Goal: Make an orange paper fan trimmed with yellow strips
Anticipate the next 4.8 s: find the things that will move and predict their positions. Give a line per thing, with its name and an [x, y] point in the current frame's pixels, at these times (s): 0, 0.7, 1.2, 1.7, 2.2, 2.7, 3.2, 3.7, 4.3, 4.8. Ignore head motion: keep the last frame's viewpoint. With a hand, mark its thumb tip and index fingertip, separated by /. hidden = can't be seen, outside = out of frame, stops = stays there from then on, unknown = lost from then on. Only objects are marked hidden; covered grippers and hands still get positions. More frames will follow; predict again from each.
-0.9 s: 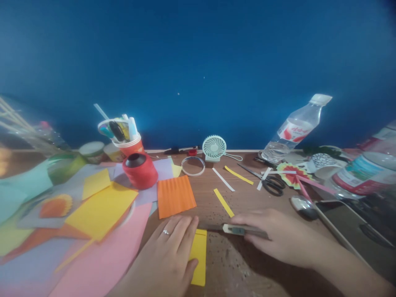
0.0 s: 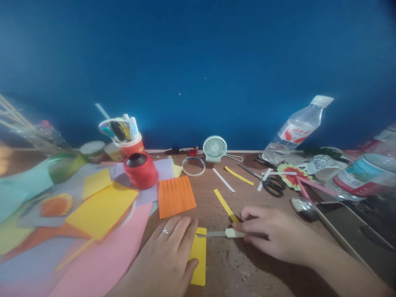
left hand: [188, 255]/[197, 225] [188, 254]/[208, 232] [187, 255]/[210, 234] [186, 258]/[207, 239] [191, 258]/[211, 238] [190, 261]/[208, 237] [189, 263]/[208, 239] [189, 262]/[207, 238] [191, 262]/[200, 232] [192, 262]/[200, 231]
right hand: [249, 234]/[242, 237] [250, 238]/[246, 245] [254, 239]/[247, 246] [251, 235]/[246, 242] [252, 232]/[246, 238] [256, 235]/[246, 241] [253, 232]/[247, 240] [251, 232]/[244, 240] [252, 232]/[249, 240] [248, 231]/[244, 238]

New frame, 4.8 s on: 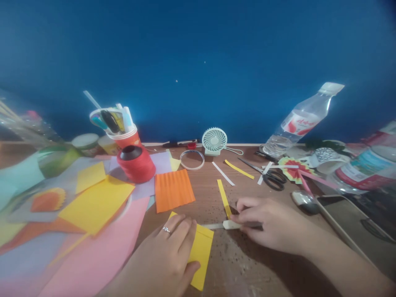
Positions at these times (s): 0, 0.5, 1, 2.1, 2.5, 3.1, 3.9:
yellow paper sheet: [192, 249] [195, 248] [196, 249] [195, 250] [201, 255] [206, 257] [205, 259]
white craft knife: [230, 224] [237, 226] [238, 226] [225, 222] [231, 227] [239, 229] [235, 227]
left hand: [190, 256]/[198, 225] [191, 257]/[203, 233] [195, 262]/[197, 223] [202, 262]/[197, 222] [201, 275]/[205, 232] [200, 267]/[200, 227] [202, 268]/[200, 227]
right hand: [248, 224]/[243, 232] [253, 226]/[247, 233] [253, 225]/[249, 234] [243, 223]/[234, 228] [248, 226]/[242, 234] [258, 229]/[251, 236] [251, 226]/[248, 236]

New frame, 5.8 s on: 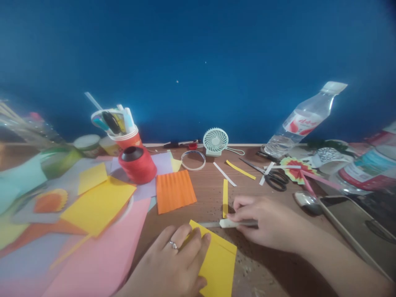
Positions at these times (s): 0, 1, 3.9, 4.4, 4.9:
yellow paper sheet: [210, 262] [209, 261] [31, 282] outside outside
white craft knife: [226, 224] [221, 221] [278, 230] stops
left hand: [207, 275]/[209, 240] [205, 275]/[209, 239] [48, 296]/[78, 246] unknown
right hand: [244, 223]/[234, 228] [239, 223]/[230, 228] [233, 245]/[225, 244] [235, 243]/[229, 243] [234, 239]/[231, 241]

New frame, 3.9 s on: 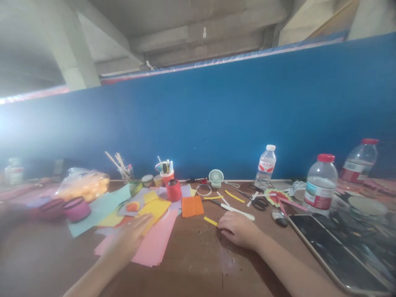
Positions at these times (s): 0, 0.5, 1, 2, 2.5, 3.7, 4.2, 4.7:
yellow paper strip: [213, 223] [215, 223] [215, 222] [219, 219] [220, 220] hidden [223, 218] [223, 218]
thin white tape roll: [204, 190] [204, 190] [204, 190] [204, 190] [202, 186] [204, 202] [220, 216] [208, 209]
right hand: [224, 231]/[220, 233] [225, 231]/[223, 233] [225, 229]/[225, 233] [229, 223]/[225, 228] [227, 224]/[227, 227] [209, 201]/[206, 201] [216, 191]/[216, 191] [215, 191]/[215, 198]

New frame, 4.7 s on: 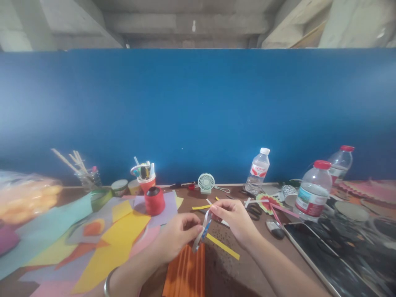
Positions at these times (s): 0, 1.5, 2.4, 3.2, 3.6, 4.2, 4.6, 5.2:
yellow paper strip: [223, 246] [224, 247] hidden [200, 212] [200, 214] [199, 218] [208, 208] [213, 218]
thin white tape roll: [202, 233] [230, 232] [234, 238] [238, 267] [226, 277] [221, 274] [222, 269] [224, 269]
left hand: [206, 226]/[203, 234] [211, 238]/[213, 238] [207, 231]/[209, 233] [190, 205]/[192, 206] unknown
right hand: [210, 207]/[211, 216] [224, 192]/[221, 189] [222, 195]/[225, 199] [207, 215]/[208, 221] [193, 232]/[196, 237] [198, 220]/[200, 231] [208, 210]/[207, 222] [209, 212]/[211, 220]

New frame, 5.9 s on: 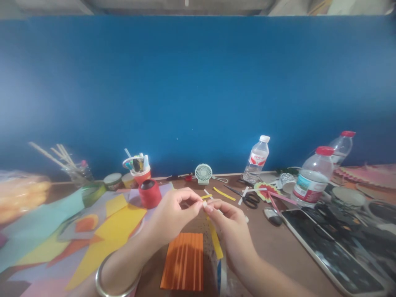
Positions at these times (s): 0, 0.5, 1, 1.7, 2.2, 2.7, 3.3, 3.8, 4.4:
yellow paper strip: [214, 234] [217, 234] [216, 232] [217, 233] [217, 234] [214, 234] [211, 230] [206, 221] [200, 207]
thin white tape roll: [222, 271] [222, 268] [224, 266] [223, 266] [224, 267] [223, 267] [222, 267] [217, 258] [214, 244]
left hand: [201, 202]/[203, 209] [202, 204]/[205, 209] [202, 204]/[206, 209] [202, 204]/[207, 209] [202, 204]/[207, 210] [202, 202]/[205, 210] [198, 203]/[201, 209] [195, 199]/[198, 204] [194, 196]/[195, 204]
right hand: [206, 205]/[206, 214] [208, 204]/[206, 213] [208, 205]/[207, 212] [208, 204]/[207, 212] [209, 204]/[208, 212] [206, 206]/[205, 214] [203, 206]/[202, 213] [201, 206]/[197, 209] [203, 207]/[200, 215]

